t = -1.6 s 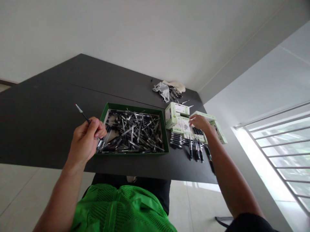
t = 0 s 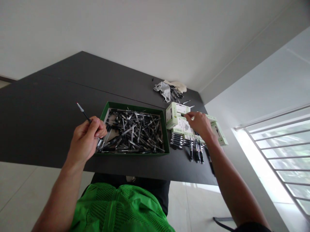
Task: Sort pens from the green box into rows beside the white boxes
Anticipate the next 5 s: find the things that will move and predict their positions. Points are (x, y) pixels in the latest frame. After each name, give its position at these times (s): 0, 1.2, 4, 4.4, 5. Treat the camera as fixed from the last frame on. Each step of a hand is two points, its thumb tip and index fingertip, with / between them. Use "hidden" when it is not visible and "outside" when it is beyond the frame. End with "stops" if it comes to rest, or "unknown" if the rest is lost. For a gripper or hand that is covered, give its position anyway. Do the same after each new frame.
left hand: (101, 119)/(101, 129) (93, 115)/(97, 127) (92, 115)/(97, 130) (94, 116)/(98, 130) (95, 116)/(99, 130)
right hand: (186, 115)/(184, 117) (132, 119)/(125, 123) (141, 149)/(139, 157) (141, 134)/(134, 138) (144, 143)/(143, 146)

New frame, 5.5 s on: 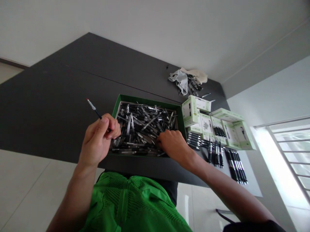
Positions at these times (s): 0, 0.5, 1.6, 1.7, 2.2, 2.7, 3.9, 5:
right hand: (162, 140)/(161, 144) (158, 140)/(159, 141) (165, 141)/(166, 142) (170, 143)/(170, 143) (168, 147)/(165, 149) (161, 143)/(162, 144) (163, 145)/(161, 144) (149, 144)/(151, 142)

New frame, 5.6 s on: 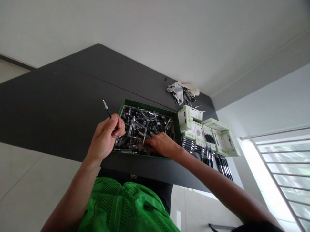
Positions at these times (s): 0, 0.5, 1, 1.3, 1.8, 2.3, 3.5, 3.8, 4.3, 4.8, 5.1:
black pen refill with red end: (108, 112) (108, 112) (110, 112) (110, 112) (112, 112) (111, 112) (164, 156) (165, 156) (164, 157) (163, 157) (162, 150)
left hand: (119, 116)/(120, 129) (118, 116)/(120, 129) (121, 117)/(120, 129) (120, 116)/(121, 129) (121, 115)/(122, 129) (120, 116)/(121, 128) (177, 154)/(174, 159) (179, 155)/(179, 157) (177, 155)/(180, 158) (176, 154)/(175, 160) (175, 149)/(173, 156)
right hand: (148, 146)/(149, 146) (147, 147)/(148, 146) (147, 147)/(148, 145) (168, 136)/(167, 137) (195, 131)/(195, 132) (195, 128)/(196, 130) (176, 157)/(175, 156) (179, 158)/(177, 156) (179, 158)/(178, 158) (177, 158)/(178, 158) (178, 157)/(174, 152)

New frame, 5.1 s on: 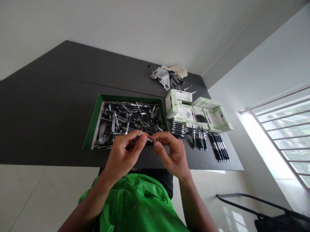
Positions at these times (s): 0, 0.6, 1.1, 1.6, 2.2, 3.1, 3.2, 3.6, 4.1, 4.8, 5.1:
black pen refill with red end: (135, 140) (137, 136) (139, 136) (142, 136) (134, 137) (131, 137) (135, 139) (148, 145) (150, 145) (131, 142) (130, 141)
left hand: (148, 136)/(148, 143) (147, 135)/(148, 140) (150, 136)/(149, 144) (151, 141)/(150, 150) (143, 142)/(143, 150) (142, 139)/(143, 147) (147, 140)/(147, 147) (162, 148)/(160, 153) (164, 149)/(160, 155) (144, 143)/(145, 149) (143, 143)/(144, 150)
right hand: (152, 143)/(149, 139) (147, 142)/(146, 133) (148, 144)/(146, 139) (150, 152)/(150, 144) (185, 118)/(184, 115) (182, 116)/(180, 113) (176, 130)/(172, 122) (162, 162)/(156, 148) (164, 158)/(162, 148) (184, 115)/(182, 113) (183, 115)/(181, 112)

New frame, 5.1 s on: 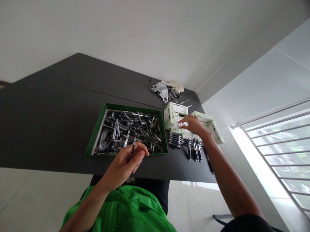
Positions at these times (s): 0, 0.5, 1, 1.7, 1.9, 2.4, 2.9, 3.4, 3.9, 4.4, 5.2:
black pen refill with red end: (133, 148) (108, 135) (99, 121) (106, 121) (106, 120) (107, 121) (107, 120) (106, 121) (102, 120) (107, 122) (112, 124)
left hand: (146, 150)/(145, 157) (119, 138)/(129, 144) (111, 122)/(113, 134) (114, 123)/(116, 132) (114, 123)/(116, 132) (115, 124)/(117, 132) (115, 124)/(117, 132) (113, 123)/(111, 137) (123, 130)/(107, 131) (121, 126)/(111, 134) (124, 129)/(116, 139)
right hand: (179, 127)/(178, 123) (179, 125)/(175, 125) (139, 151)/(135, 150) (151, 139)/(145, 139) (154, 137)/(148, 142) (149, 139)/(145, 146) (146, 141)/(143, 148) stops

